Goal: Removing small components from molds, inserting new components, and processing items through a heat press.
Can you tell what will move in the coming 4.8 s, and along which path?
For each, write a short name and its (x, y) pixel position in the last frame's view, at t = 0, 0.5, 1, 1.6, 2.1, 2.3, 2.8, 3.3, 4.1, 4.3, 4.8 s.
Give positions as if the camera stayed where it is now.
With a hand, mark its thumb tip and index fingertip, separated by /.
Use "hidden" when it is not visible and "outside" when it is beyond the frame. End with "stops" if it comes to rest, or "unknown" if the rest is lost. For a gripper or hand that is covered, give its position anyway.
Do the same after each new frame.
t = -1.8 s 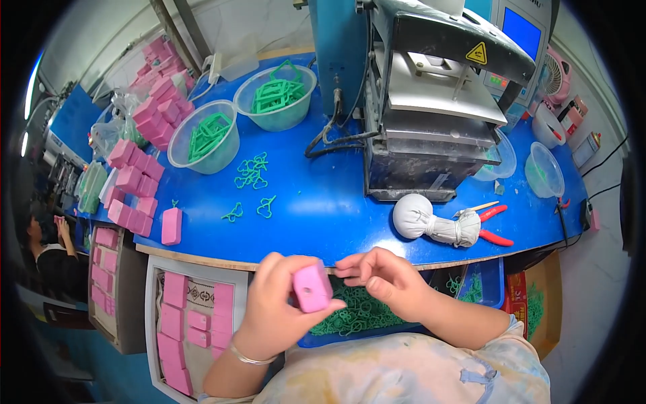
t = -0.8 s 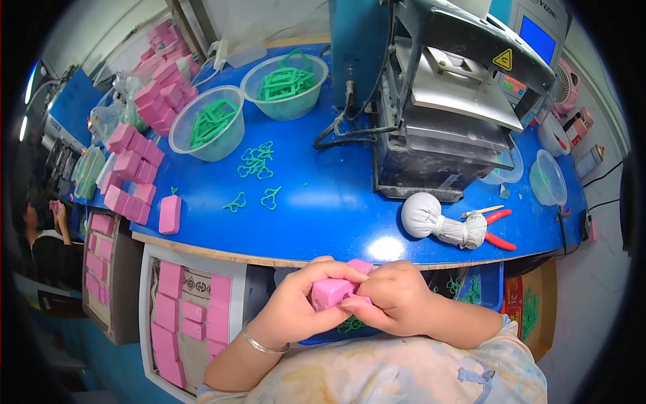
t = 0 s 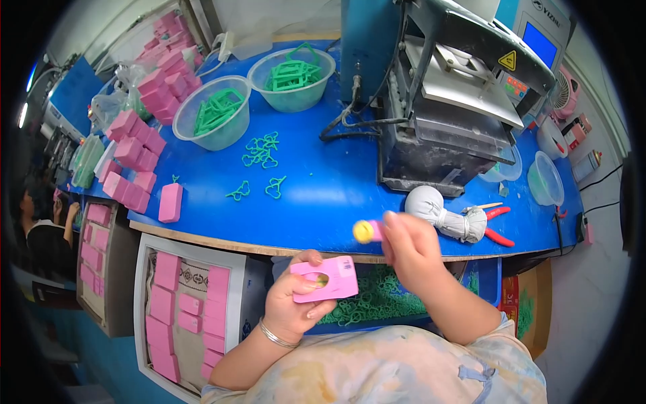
pink silicone mold: (325, 280) (311, 284) (321, 276) (350, 270) (339, 261) (344, 266) (348, 270) (273, 260) (302, 277) stops
pink mold insert with yellow tip: (368, 231) (355, 233) (366, 216) stops
green wax ring with stem: hidden hidden hidden hidden hidden hidden (343, 276) (260, 243) (306, 269) (300, 267) (318, 263)
left hand: (306, 283)/(312, 261) (293, 288)/(299, 263) (273, 272)/(309, 246) (375, 319)/(353, 250) (341, 282)/(320, 236) (339, 286)/(326, 247) (360, 302)/(335, 238) (196, 253)/(269, 203) (255, 230)/(304, 222) (255, 229)/(315, 231) (258, 240)/(294, 234)
right hand: (385, 217)/(385, 252) (358, 241)/(360, 228) (341, 294)/(335, 251) (349, 257)/(341, 268) (353, 268)/(348, 267) (362, 263)/(347, 265) (381, 226)/(342, 241) (334, 290)/(334, 306) (339, 251)/(336, 245) (329, 257)/(327, 259) (314, 295)/(307, 270)

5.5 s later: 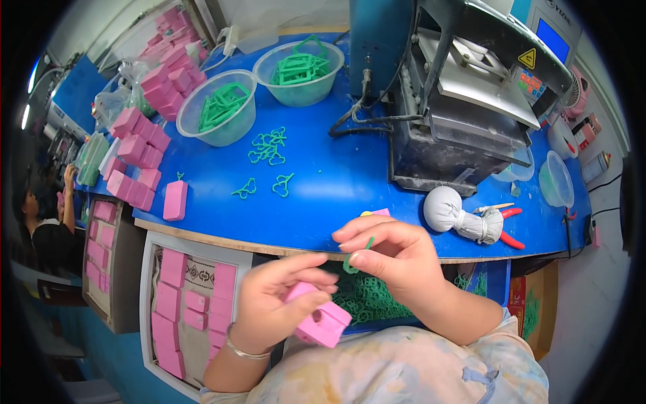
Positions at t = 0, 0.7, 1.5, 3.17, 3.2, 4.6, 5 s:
pink silicone mold: (318, 316) (329, 297) (343, 300) (354, 307) stops
green wax ring with stem: (354, 261) (332, 274) (346, 282) (356, 286) stops
wooden stick tool: (496, 206) (496, 206) (496, 206) (493, 205) (497, 205) (440, 320) (442, 314)
left hand: (327, 298)/(323, 257) (333, 281)/(333, 262) (342, 286)/(348, 266) (350, 293)/(355, 275) (353, 295)/(358, 274) (357, 298)/(361, 273) (358, 299)/(363, 274)
right hand: (349, 265)/(347, 253) (362, 270)/(357, 256) (364, 254)/(379, 269) (504, 211)/(507, 204) (509, 213)/(513, 206) (393, 309)/(399, 297) (392, 309)/(396, 297)

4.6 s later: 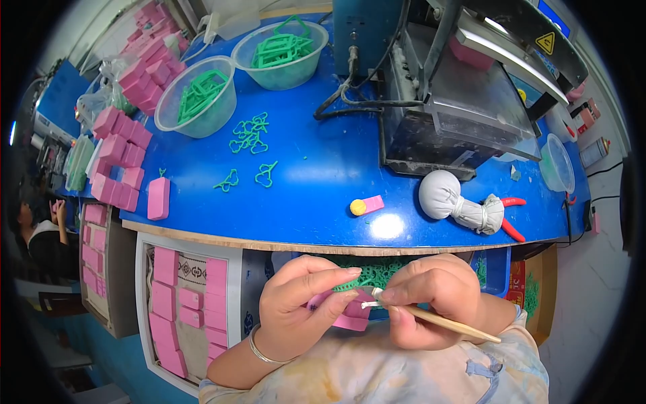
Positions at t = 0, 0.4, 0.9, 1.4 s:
wooden stick tool: (439, 320) (441, 314) (449, 306) (423, 366)
right hand: (387, 310)/(394, 298) (386, 310)/(391, 298) (399, 308)/(393, 301) (407, 346)/(407, 340)

